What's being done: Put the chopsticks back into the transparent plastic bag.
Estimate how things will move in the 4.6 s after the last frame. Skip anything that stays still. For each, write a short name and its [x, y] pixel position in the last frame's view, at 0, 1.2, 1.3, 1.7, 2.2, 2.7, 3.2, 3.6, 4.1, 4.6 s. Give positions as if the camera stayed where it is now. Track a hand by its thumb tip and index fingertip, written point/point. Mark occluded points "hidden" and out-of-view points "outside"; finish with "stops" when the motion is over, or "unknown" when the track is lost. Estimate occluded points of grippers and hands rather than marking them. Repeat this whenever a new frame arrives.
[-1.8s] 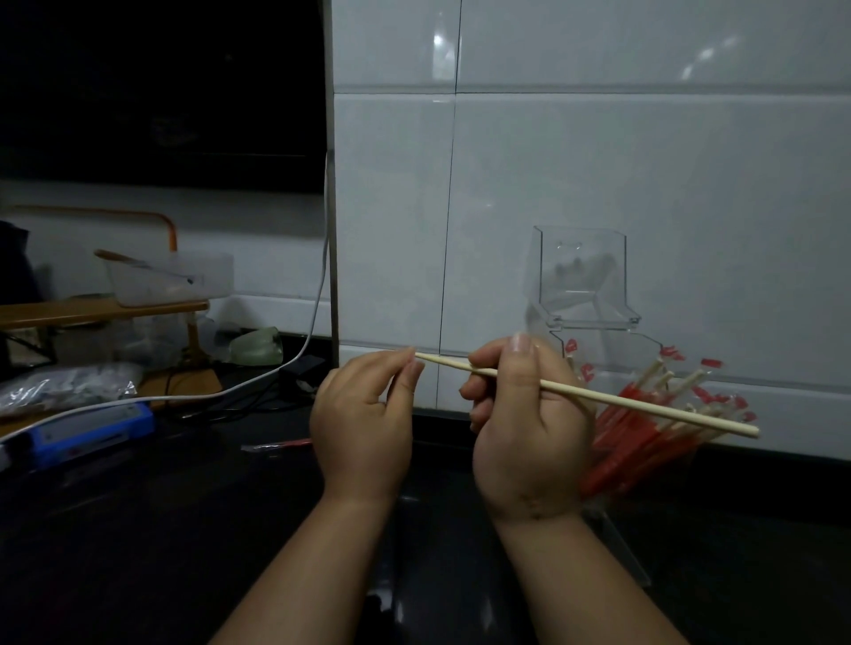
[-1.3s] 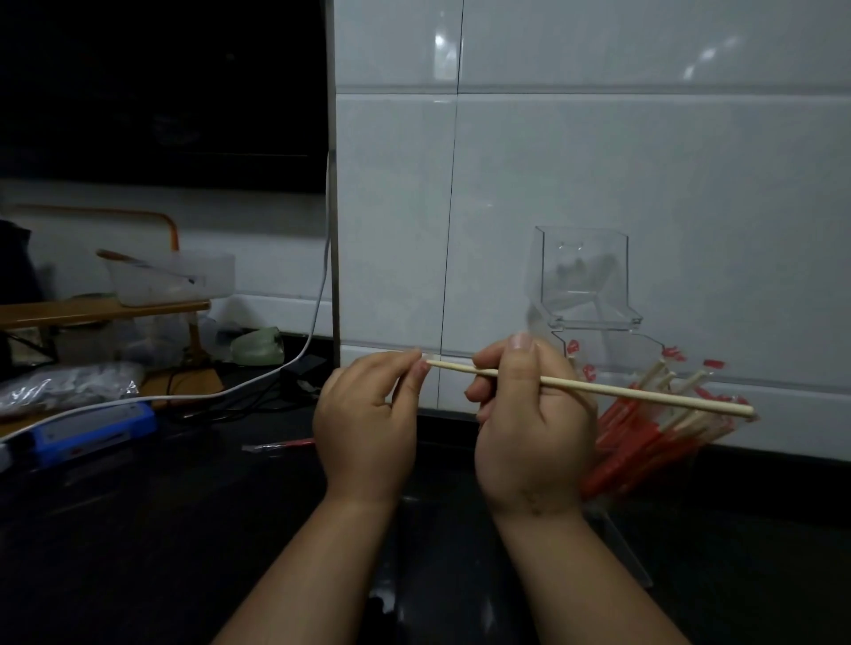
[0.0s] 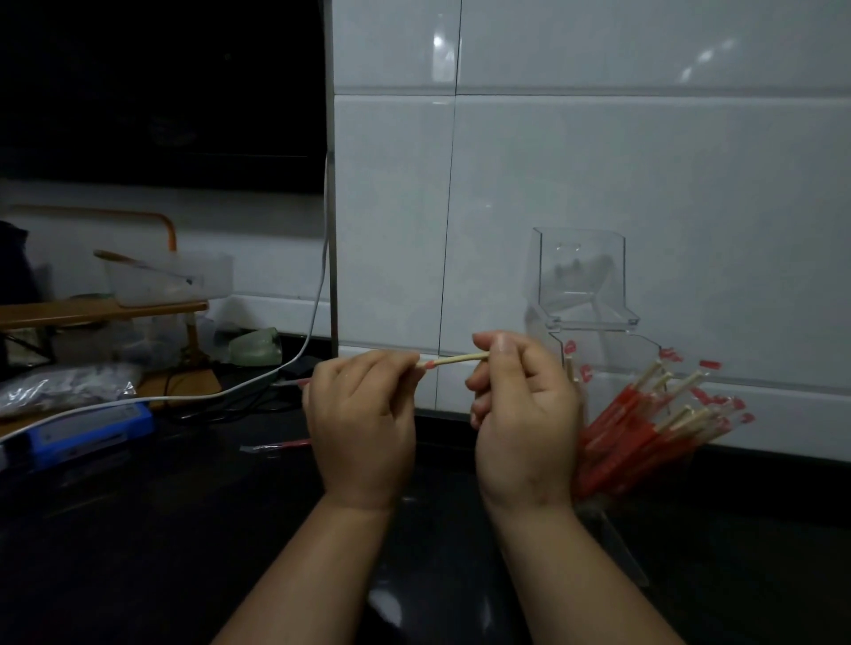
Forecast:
wooden chopstick: [445, 360] [390, 350] [357, 347] [380, 395] [386, 400] [405, 400] [503, 315] [576, 293] hidden hidden
red and clear plastic chopstick sleeve: [359, 372] [388, 353] [360, 353] [380, 395] [386, 400] [405, 400] [503, 315] [576, 293] hidden hidden
left hand: [417, 364]/[411, 354] [386, 351]/[383, 345] [361, 351]/[357, 340] [305, 361]/[278, 350] [313, 357]/[303, 354] [321, 354]/[328, 348] [345, 377]/[350, 363] [348, 378]/[352, 364] [354, 389]/[361, 373] [367, 451]/[367, 408]
right hand: [508, 334]/[469, 339] [489, 376]/[483, 337] [486, 385]/[486, 343] [472, 389]/[478, 372] [427, 402]/[430, 423] [418, 396]/[409, 393] [521, 318]/[513, 300] [586, 314]/[600, 282] [535, 334]/[519, 318] [466, 518]/[469, 500]

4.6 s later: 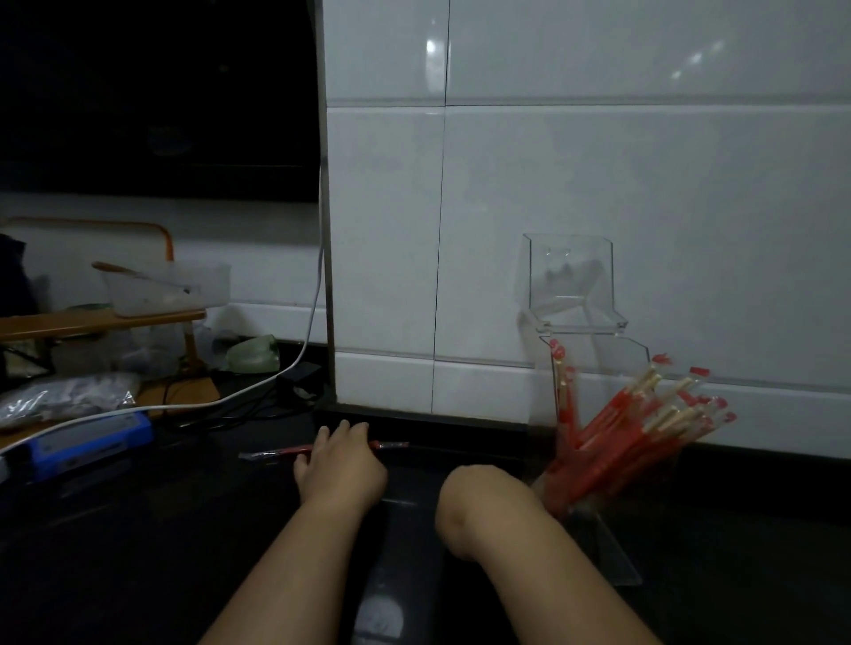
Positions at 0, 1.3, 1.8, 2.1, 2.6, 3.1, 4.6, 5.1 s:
wooden chopstick: hidden [472, 434] [561, 396] [565, 392] [535, 374] [467, 378] [389, 374] [352, 400]
red and clear plastic chopstick sleeve: [319, 450] [390, 390] [385, 384] [387, 385] [354, 404] [387, 386] [387, 375] [355, 400]
left hand: [364, 456]/[364, 414] [394, 389]/[405, 387] [381, 387]/[389, 380] [383, 388]/[391, 380] [395, 391]/[406, 371] [394, 387]/[392, 380] [395, 372]/[394, 361] [299, 378]/[253, 370]
right hand: [462, 521]/[465, 502] [472, 389]/[455, 364] [483, 358]/[464, 360] [486, 360]/[462, 366] [467, 359]/[454, 377] [550, 351]/[505, 353] [471, 368]/[470, 377] [467, 412]/[461, 381]

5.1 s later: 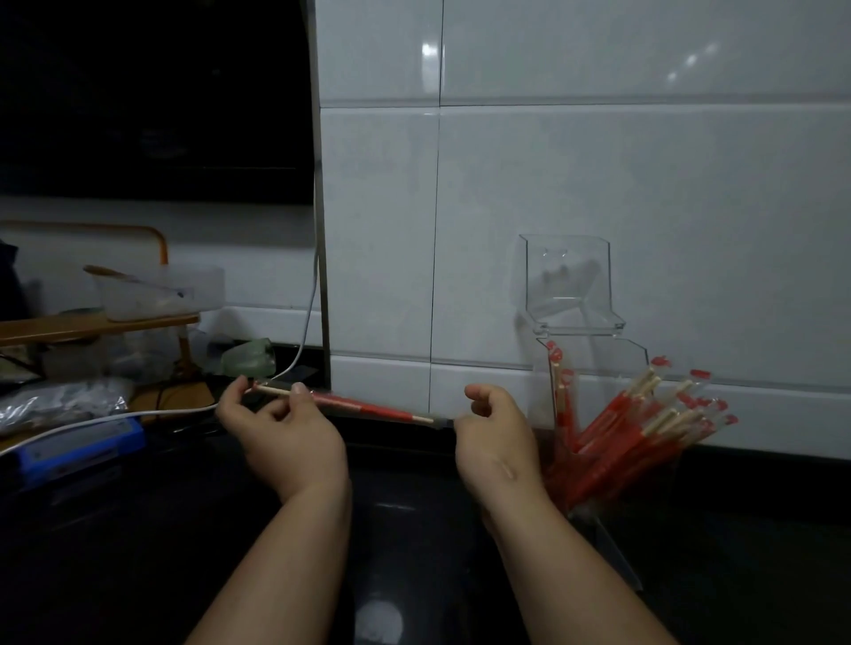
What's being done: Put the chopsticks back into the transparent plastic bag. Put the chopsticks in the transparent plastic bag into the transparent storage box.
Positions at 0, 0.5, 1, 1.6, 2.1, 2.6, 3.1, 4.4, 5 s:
wooden chopstick: [346, 404] [366, 414] [390, 430] [565, 267] [640, 252] hidden hidden hidden hidden
red and clear plastic chopstick sleeve: [348, 404] [366, 414] [390, 430] [565, 267] [640, 252] hidden hidden hidden hidden
transparent storage box with hinged lid: [586, 439] [586, 439] [586, 439] [586, 439] [586, 439] [586, 439] [586, 439] [484, 436] [493, 444]
bundle of red-wrapped chopsticks: [612, 447] [612, 447] [612, 447] [612, 447] [612, 447] [612, 447] [612, 447] [487, 434] [498, 446]
left hand: [293, 382]/[246, 375] [294, 384]/[287, 382] [324, 386]/[318, 370] [376, 383]/[378, 384] [448, 416]/[444, 412] [450, 419]/[448, 415] [612, 524]/[513, 383] [513, 442]/[442, 336] [518, 453]/[453, 341]
right hand: [464, 416]/[458, 384] [429, 412]/[425, 425] [396, 434]/[403, 441] [536, 300]/[529, 296] [606, 289]/[608, 287] [596, 312]/[588, 314] [621, 309]/[609, 316] [513, 348]/[520, 316] [567, 309]/[493, 329]

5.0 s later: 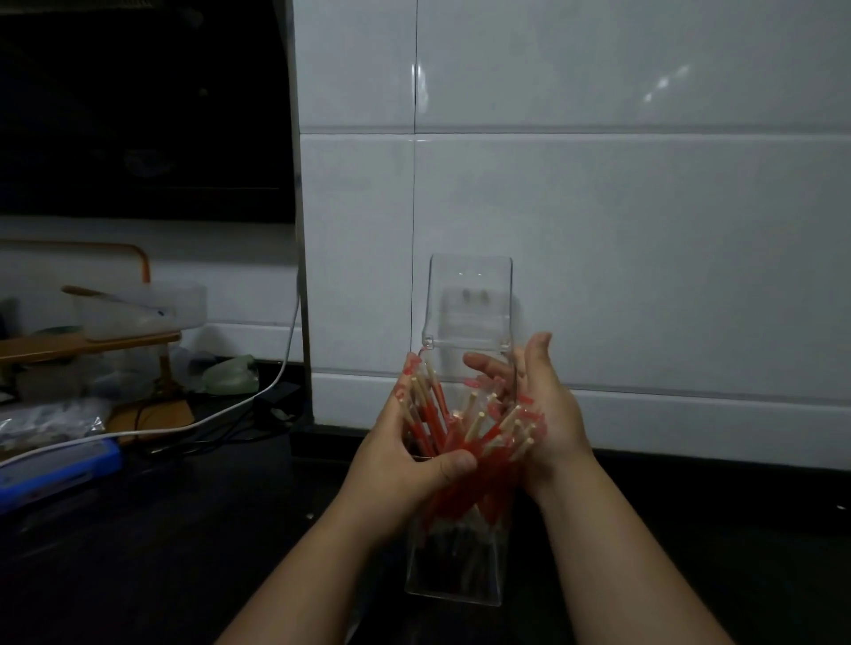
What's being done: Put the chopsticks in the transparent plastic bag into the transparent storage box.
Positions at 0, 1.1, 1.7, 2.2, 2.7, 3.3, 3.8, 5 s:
transparent storage box with hinged lid: [461, 460] [445, 458] [428, 442] [425, 442] [422, 448] [435, 445] [431, 448] [447, 444]
bundle of red-wrapped chopsticks: [465, 463] [450, 458] [427, 442] [425, 451] [423, 452] [438, 445] [431, 446] [436, 436]
left hand: [487, 468]/[428, 358] [448, 394]/[409, 350] [375, 376]/[364, 362] [391, 382]/[395, 381] [391, 396]/[410, 370] [422, 400]/[429, 373] [406, 396]/[408, 397] [404, 410]/[409, 390]
right hand: [535, 328]/[467, 347] [538, 359]/[513, 394] [464, 387]/[468, 356] [445, 399]/[466, 385] [456, 392]/[444, 381] [455, 389]/[464, 371] [466, 386]/[466, 387] [519, 360]/[490, 354]

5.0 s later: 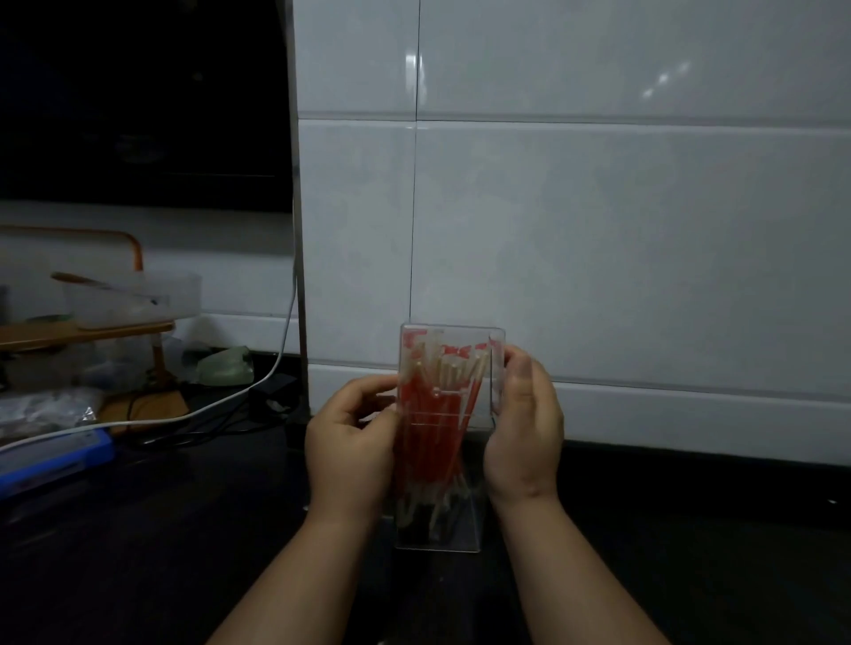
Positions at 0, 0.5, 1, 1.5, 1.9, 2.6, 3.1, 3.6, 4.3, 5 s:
transparent storage box with hinged lid: [445, 436] [449, 436] [440, 422] [440, 424] [437, 423] [436, 430] [432, 436] [417, 434] [420, 439] [436, 445]
bundle of red-wrapped chopsticks: [435, 428] [440, 431] [431, 421] [431, 424] [428, 423] [431, 427] [430, 433] [417, 440] [420, 442] [435, 447]
left hand: [403, 402]/[408, 381] [424, 381]/[410, 358] [404, 394]/[396, 357] [359, 382]/[371, 366] [429, 394]/[401, 353] [436, 419]/[408, 371] [416, 394]/[403, 361] [384, 376]/[369, 376] [363, 373]/[365, 341] [385, 395]/[401, 359]
right hand: [520, 352]/[490, 345] [481, 354]/[484, 335] [462, 386]/[479, 342] [526, 368]/[488, 368] [469, 375]/[474, 357] [474, 359]/[489, 385] [510, 344]/[495, 348] [483, 372]/[467, 368] [475, 353]/[459, 300] [498, 324]/[491, 281]

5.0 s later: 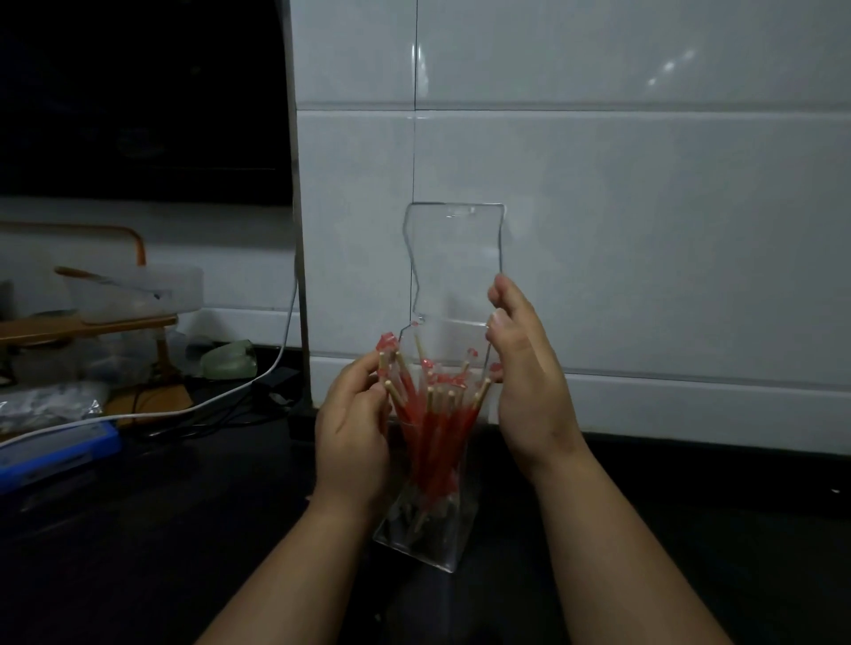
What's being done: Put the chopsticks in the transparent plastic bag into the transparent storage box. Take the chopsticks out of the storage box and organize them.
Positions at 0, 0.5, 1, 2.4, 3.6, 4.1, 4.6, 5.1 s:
bundle of red-wrapped chopsticks: [435, 436] [446, 440] [432, 444] [435, 445] [537, 359] [475, 369] [440, 379] [358, 360]
left hand: [386, 386]/[401, 350] [397, 401]/[405, 353] [405, 373]/[410, 347] [401, 383]/[404, 373] [467, 417]/[387, 320] [462, 404]/[411, 324] [420, 416]/[413, 388] [384, 385]/[385, 397]
right hand: [497, 313]/[490, 271] [533, 314]/[479, 316] [405, 368]/[422, 320] [406, 385]/[428, 398] [615, 311]/[610, 323] [541, 290]/[527, 307] [444, 312]/[449, 335] [507, 345]/[513, 333]

